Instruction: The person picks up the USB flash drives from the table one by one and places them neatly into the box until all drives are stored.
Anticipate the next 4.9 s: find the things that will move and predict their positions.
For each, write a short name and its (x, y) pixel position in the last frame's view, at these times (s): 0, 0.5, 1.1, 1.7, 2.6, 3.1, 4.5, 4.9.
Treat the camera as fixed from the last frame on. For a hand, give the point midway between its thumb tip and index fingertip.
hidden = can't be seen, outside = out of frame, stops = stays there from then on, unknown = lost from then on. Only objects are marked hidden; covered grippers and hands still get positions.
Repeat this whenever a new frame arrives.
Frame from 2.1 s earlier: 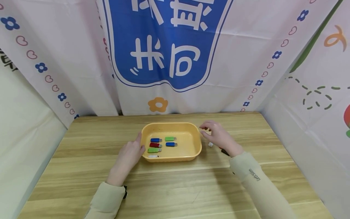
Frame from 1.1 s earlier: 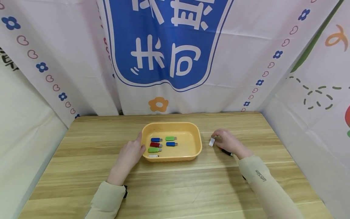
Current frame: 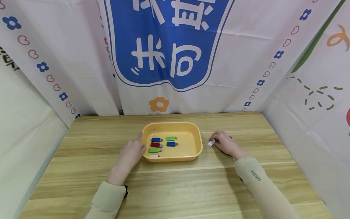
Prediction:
white USB flash drive: (212, 142) (211, 142) (211, 134) (209, 129) (195, 130) (188, 135) (174, 146) (172, 147)
right hand: (207, 142) (207, 141) (208, 134) (205, 130) (192, 131) (185, 136) (170, 146) (169, 147)

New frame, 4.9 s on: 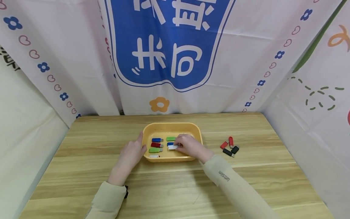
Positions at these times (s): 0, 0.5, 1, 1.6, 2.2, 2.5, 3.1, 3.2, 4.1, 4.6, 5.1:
right hand: (169, 147) (169, 149) (169, 149) (170, 148) (169, 146) (176, 144) (195, 139) (200, 139) (221, 150) (223, 152) (222, 153)

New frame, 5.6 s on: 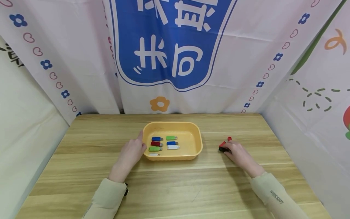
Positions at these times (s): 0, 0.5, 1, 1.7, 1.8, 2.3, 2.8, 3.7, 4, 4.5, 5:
black USB flash drive: (224, 150) (218, 145) (213, 142) (201, 140) (199, 140) (191, 142) (186, 144) (178, 150) (176, 151) (173, 152) (172, 153)
right hand: (218, 150) (212, 146) (207, 142) (196, 141) (195, 141) (186, 143) (181, 145) (174, 151) (171, 151) (169, 153) (169, 153)

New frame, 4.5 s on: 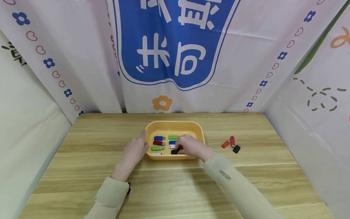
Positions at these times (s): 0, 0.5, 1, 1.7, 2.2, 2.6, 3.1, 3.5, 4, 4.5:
right hand: (171, 152) (171, 153) (171, 149) (183, 141) (203, 135) (214, 138) (221, 142) (222, 143) (220, 143) (218, 141)

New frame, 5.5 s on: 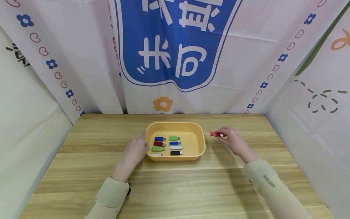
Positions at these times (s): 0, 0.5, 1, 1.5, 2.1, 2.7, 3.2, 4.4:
red rectangular USB flash drive: (215, 134) (210, 132) (205, 131) (197, 132) (191, 134) (190, 135) (189, 137) (188, 138)
right hand: (211, 135) (207, 133) (201, 133) (194, 134) (187, 136) stops

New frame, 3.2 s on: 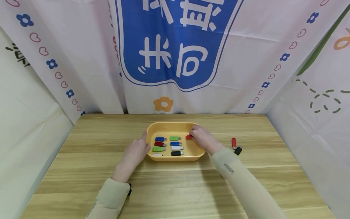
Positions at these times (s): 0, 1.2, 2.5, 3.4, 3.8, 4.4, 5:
right hand: (186, 137) (186, 137) (190, 131) (220, 130) (230, 137) (231, 146) (228, 144)

